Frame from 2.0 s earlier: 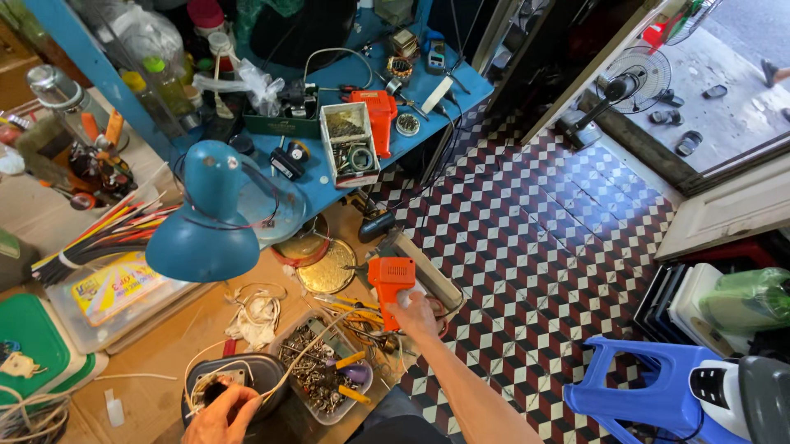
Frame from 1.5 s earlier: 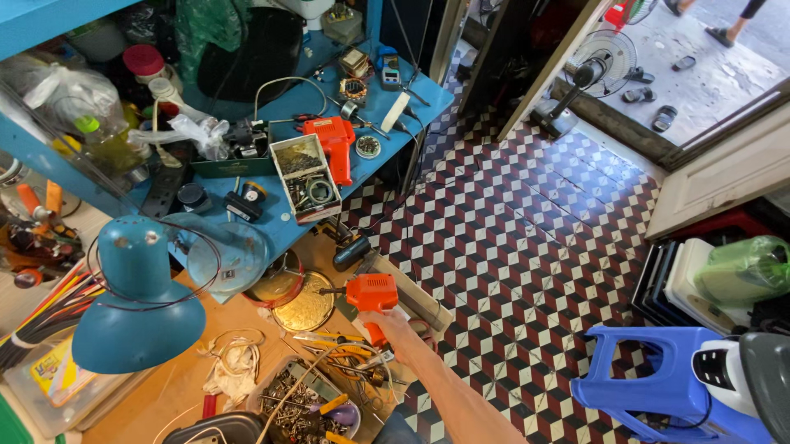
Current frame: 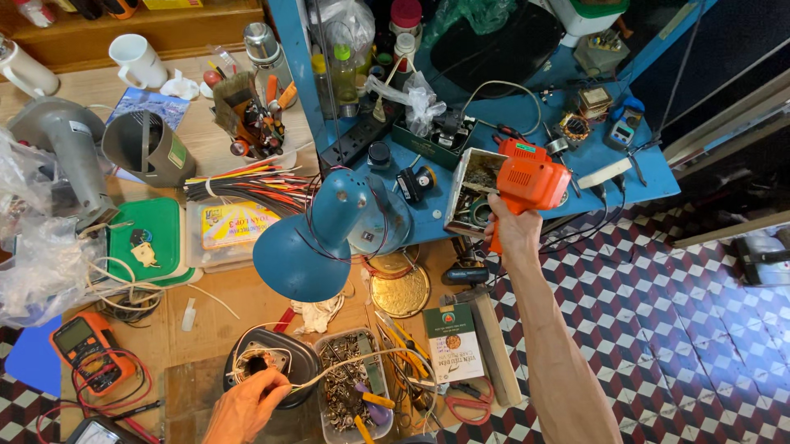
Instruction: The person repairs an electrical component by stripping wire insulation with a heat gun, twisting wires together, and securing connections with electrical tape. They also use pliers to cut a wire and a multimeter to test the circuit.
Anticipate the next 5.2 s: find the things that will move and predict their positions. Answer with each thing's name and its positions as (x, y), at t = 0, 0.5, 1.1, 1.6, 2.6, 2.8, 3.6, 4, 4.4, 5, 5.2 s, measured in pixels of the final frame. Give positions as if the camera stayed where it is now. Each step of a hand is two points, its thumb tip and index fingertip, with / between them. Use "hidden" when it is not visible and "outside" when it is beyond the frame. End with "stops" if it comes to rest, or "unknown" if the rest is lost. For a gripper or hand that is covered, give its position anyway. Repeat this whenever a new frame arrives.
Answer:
orange soldering gun: (530, 185) (523, 184) (494, 271) (365, 413) (337, 425) (336, 426) (316, 418) stops
white cable with thin wire ends: (336, 365) (332, 367) (307, 378) (273, 401) stops
left hand: (282, 389)/(279, 386) (281, 389)/(279, 387) (270, 390)/(266, 384) outside outside outside/(248, 430) (238, 436)/(253, 418) stops
right hand: (493, 197)/(496, 200) (486, 198)/(491, 199) (473, 270)/(480, 262) (362, 418)/(367, 394) (338, 433)/(346, 417) (341, 439)/(344, 433) (326, 432)/(335, 429) (327, 429)/(337, 425) (327, 433)/(334, 427) stops

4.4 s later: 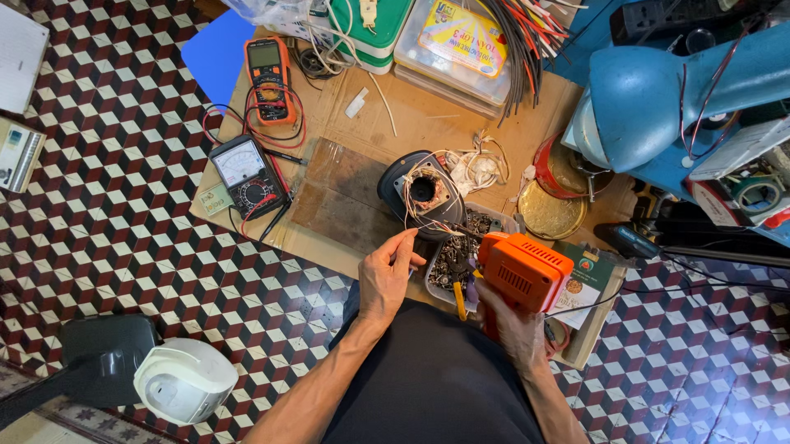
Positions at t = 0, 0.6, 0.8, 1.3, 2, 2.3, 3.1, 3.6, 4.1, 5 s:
left hand: (412, 237)/(417, 230) (410, 238)/(416, 231) (411, 239)/(416, 231) (411, 239)/(417, 232) (410, 240)/(416, 233) (409, 240)/(415, 232) (413, 240)/(418, 232) (414, 240)/(417, 233) (414, 242)/(418, 234) (389, 233)/(399, 225)

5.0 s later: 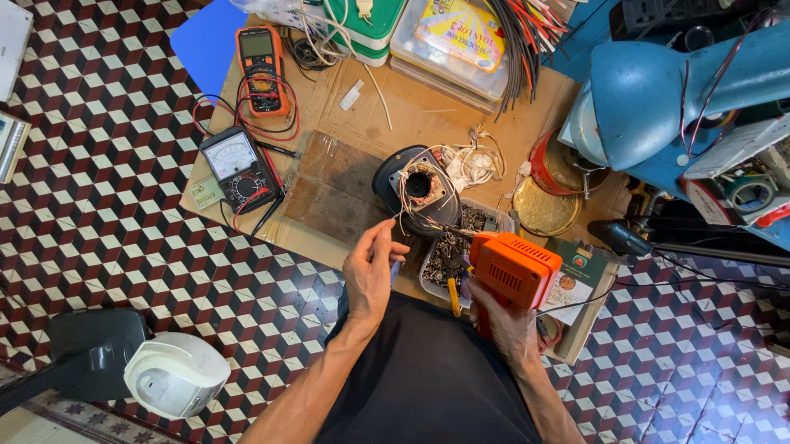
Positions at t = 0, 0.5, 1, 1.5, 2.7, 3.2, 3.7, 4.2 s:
orange soldering gun: (513, 271) (524, 273) (522, 275) (532, 281) (588, 293) (572, 282) stops
small blue solder spool with green label: (395, 269) (363, 270) (369, 273) (363, 257) (362, 255) (386, 219) hidden hidden
white cable with thin wire ends: (457, 229) (457, 229) (457, 229) (457, 229) (457, 229) (457, 229) (439, 229) (436, 226)
left hand: (385, 229)/(395, 221) (341, 237)/(351, 231) (350, 238)/(359, 233) (349, 223)/(358, 227) (347, 232)/(359, 231) (362, 206)/(356, 194) (418, 200)/(423, 193) (420, 189)/(420, 188)
right hand: (474, 288)/(475, 285) (479, 286)/(478, 285) (478, 288)/(478, 284) (487, 295)/(489, 283) (566, 291)/(551, 294) (479, 259)/(486, 242) (439, 226)/(444, 217) (439, 222)/(440, 217)

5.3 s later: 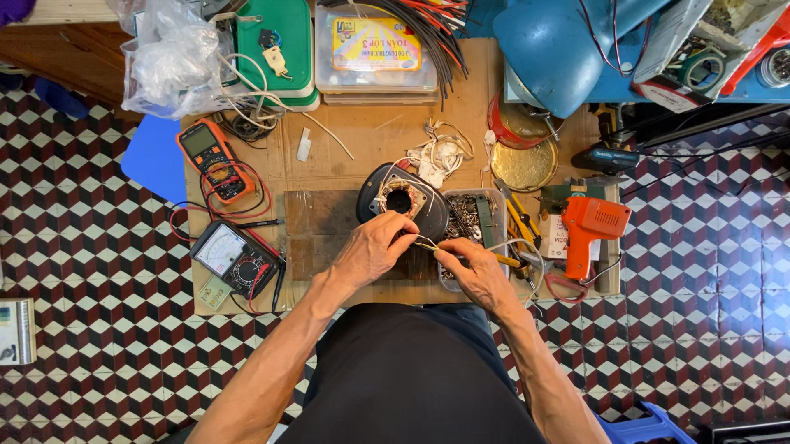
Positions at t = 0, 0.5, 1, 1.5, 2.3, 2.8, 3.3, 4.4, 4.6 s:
white cable with thin wire ends: (436, 248) (434, 248) (432, 250) (429, 247) (445, 248) (434, 247) (437, 245) (467, 237) (467, 237)
left hand: (412, 236)/(410, 231) (414, 240)/(411, 232) (415, 241)/(411, 234) (414, 242)/(409, 235) (415, 241)/(411, 233) (414, 241)/(411, 233) (418, 237)/(414, 232) (396, 218)/(395, 214) (372, 222)/(377, 223)
right hand: (440, 254)/(440, 247) (433, 234)/(437, 222) (432, 229)/(436, 224) (429, 219)/(432, 211) (451, 218)/(453, 216) (431, 221)/(427, 209) (437, 215)/(440, 210) (747, 38)/(730, 52) (567, 167)/(552, 181)

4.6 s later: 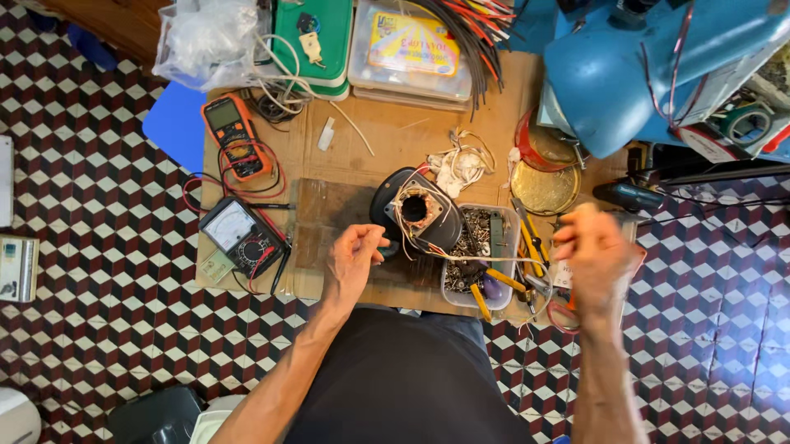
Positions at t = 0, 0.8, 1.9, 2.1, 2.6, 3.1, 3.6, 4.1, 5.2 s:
white cable with thin wire ends: (467, 259) (435, 246) (436, 247) (437, 248) (439, 251) (429, 253) (433, 252) (435, 256) (437, 257)
small piece of black electrical tape: (559, 220) (422, 253) hidden hidden hidden hidden hidden (424, 261) (422, 266)
left hand: (378, 232)/(382, 233) (401, 239)/(408, 248) (399, 240)/(415, 238) (402, 241)/(416, 238) (407, 242)/(417, 238) (405, 240)/(413, 237) (408, 241)/(414, 247) (418, 276)/(421, 247) (416, 277)/(411, 257)
right hand: (582, 214)/(565, 224) (429, 256)/(433, 244) (440, 246)/(433, 242) (438, 252)/(436, 243) (437, 253)/(437, 243) (420, 267)/(424, 256) (424, 266)/(427, 258) (430, 272)/(433, 262) (434, 272)/(437, 262)

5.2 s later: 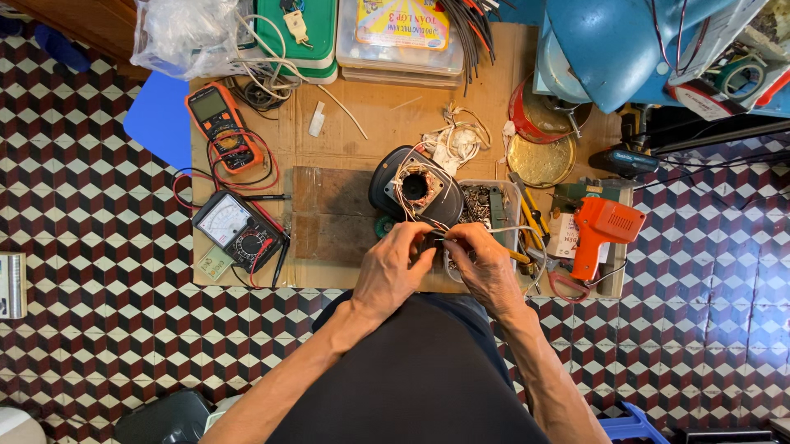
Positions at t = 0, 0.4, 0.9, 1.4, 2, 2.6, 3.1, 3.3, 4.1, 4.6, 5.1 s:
white cable with thin wire ends: (447, 232) (448, 231) (461, 234) (466, 233) stops
left hand: (431, 252)/(423, 233) (437, 248)/(434, 240) (437, 240)/(441, 243) (435, 241)/(440, 247) (438, 253)/(431, 237) (438, 245)/(436, 247) (424, 246)/(426, 252) (443, 247)/(433, 243) (440, 253)/(429, 240) (430, 242)/(435, 248) (420, 233)/(422, 237)
right hand: (448, 246)/(450, 236) (446, 247)/(450, 237) (468, 235)/(468, 228) (456, 238)/(449, 243) (459, 238)/(452, 242) (457, 238)/(452, 242) (458, 238)/(452, 244) (458, 238)/(451, 243) (458, 238)/(452, 244) (459, 237)/(453, 242) (465, 241)/(446, 247)

